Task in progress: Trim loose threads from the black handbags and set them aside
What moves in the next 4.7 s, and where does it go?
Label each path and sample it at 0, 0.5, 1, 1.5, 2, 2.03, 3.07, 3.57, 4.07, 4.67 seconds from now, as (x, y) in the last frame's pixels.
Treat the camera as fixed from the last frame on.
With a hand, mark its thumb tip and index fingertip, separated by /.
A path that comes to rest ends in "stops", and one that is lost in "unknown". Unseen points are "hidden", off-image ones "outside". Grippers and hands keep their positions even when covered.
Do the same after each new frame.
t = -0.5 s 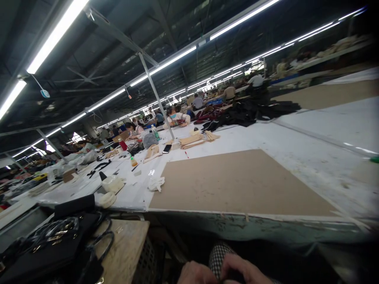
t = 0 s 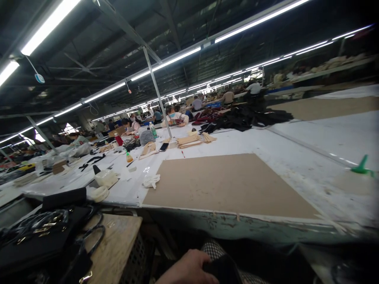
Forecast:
black handbag with gold hardware: (224, 272) outside outside outside outside outside outside outside outside outside
left hand: outside/(218, 281) (189, 270)/(200, 275) outside outside outside outside outside outside outside/(219, 279) outside/(220, 272)

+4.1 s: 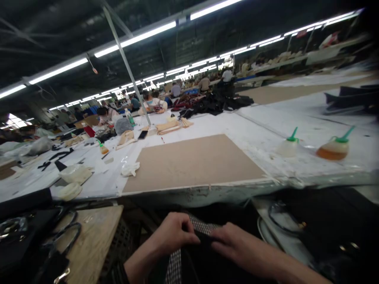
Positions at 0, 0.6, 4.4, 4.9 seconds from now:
black handbag with gold hardware: (204, 263) outside outside outside
left hand: (199, 242)/(192, 235) (200, 240)/(192, 230) (178, 263)/(174, 275) (187, 256)/(183, 278)
right hand: (212, 243)/(208, 249) (216, 247)/(214, 257) unknown

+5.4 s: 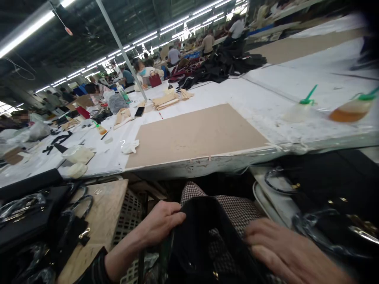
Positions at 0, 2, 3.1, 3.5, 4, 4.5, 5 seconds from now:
black handbag with gold hardware: (204, 245) (223, 203) (185, 222) (186, 219) (190, 222) stops
left hand: (185, 216)/(176, 223) (177, 208)/(172, 197) (174, 205)/(178, 198) (175, 204)/(179, 199) (179, 204)/(182, 201) (179, 202)/(184, 198) (179, 203)/(182, 204)
right hand: (243, 235)/(233, 230) (240, 171)/(230, 176) (191, 209)/(189, 205) (196, 201)/(191, 199) (199, 202)/(194, 201) (200, 203)/(196, 204) (201, 204)/(197, 204)

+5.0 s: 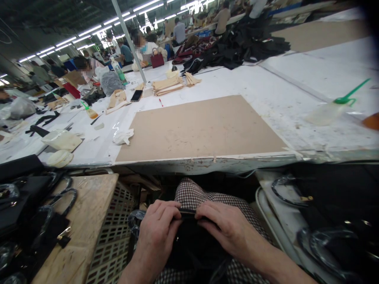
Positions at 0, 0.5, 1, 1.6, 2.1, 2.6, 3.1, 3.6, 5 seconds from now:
black handbag with gold hardware: (191, 247) (192, 252) (193, 257) (196, 261) (199, 264) (196, 272) (197, 277) (197, 280) outside
left hand: (175, 218)/(179, 221) (174, 222)/(178, 225) (175, 225)/(179, 222) (176, 225)/(187, 223) (181, 231)/(187, 229) (181, 229)/(183, 235) (182, 234)/(187, 237) (182, 233)/(186, 240) (181, 255)/(181, 252)
right hand: (203, 222)/(199, 223) (204, 223)/(199, 226) (201, 224)/(199, 230) (203, 227)/(202, 234) (205, 231)/(203, 236) (199, 236)/(196, 241) (203, 241)/(199, 245) (206, 244)/(200, 251) (216, 240)/(210, 247)

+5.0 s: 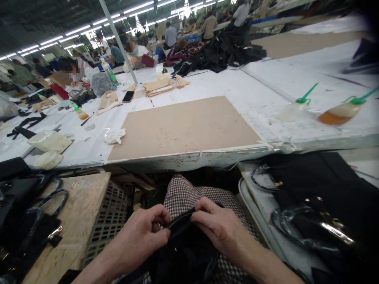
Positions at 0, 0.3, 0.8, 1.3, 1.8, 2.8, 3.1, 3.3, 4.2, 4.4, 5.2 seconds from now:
black handbag with gold hardware: (187, 252) (186, 251) (175, 253) (169, 256) (165, 261) (166, 267) (166, 267) (168, 268) (167, 267) (167, 269) (170, 280)
left hand: (168, 231)/(169, 230) (170, 229)/(167, 229) (162, 232)/(164, 239) (159, 233)/(158, 238) (158, 232)/(157, 235) (156, 234)/(156, 238) (156, 234)/(156, 238) (158, 235)/(157, 240) (159, 231)/(158, 236) (159, 232)/(158, 238) (167, 238)/(168, 247)
right hand: (198, 218)/(194, 224) (201, 217)/(196, 223) (193, 216)/(189, 221) (185, 218)/(185, 222) (169, 232)/(168, 232) (169, 236)/(172, 239) (174, 231)/(176, 236) (176, 230)/(175, 235) (171, 230)/(176, 237) (172, 231)/(173, 238) (176, 242)/(179, 250)

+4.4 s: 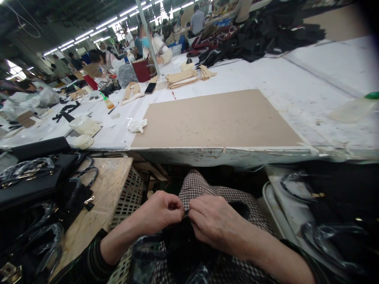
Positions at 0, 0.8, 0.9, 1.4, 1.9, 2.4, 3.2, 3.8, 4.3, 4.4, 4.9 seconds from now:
black handbag with gold hardware: (189, 248) (192, 258) (191, 256) (191, 257) (191, 252) (193, 245) (198, 238) (206, 235) (206, 239) (205, 241) (202, 237)
left hand: (182, 216)/(180, 220) (190, 222)/(190, 230) (192, 224)/(192, 230) (185, 215)/(183, 221) (186, 214)/(186, 220) (184, 210)/(184, 217) (182, 204)/(182, 209) (185, 212)/(188, 213) (192, 219)/(199, 221) (193, 220)/(198, 222) (189, 215)/(189, 220)
right hand: (194, 217)/(195, 224) (199, 228)/(201, 235) (198, 228)/(201, 235) (204, 239)/(202, 245) (201, 232)/(202, 238) (200, 230)/(209, 228) (216, 217)/(216, 210) (225, 207)/(221, 205) (221, 213)/(214, 211) (216, 216)/(209, 214) (209, 209)/(219, 214)

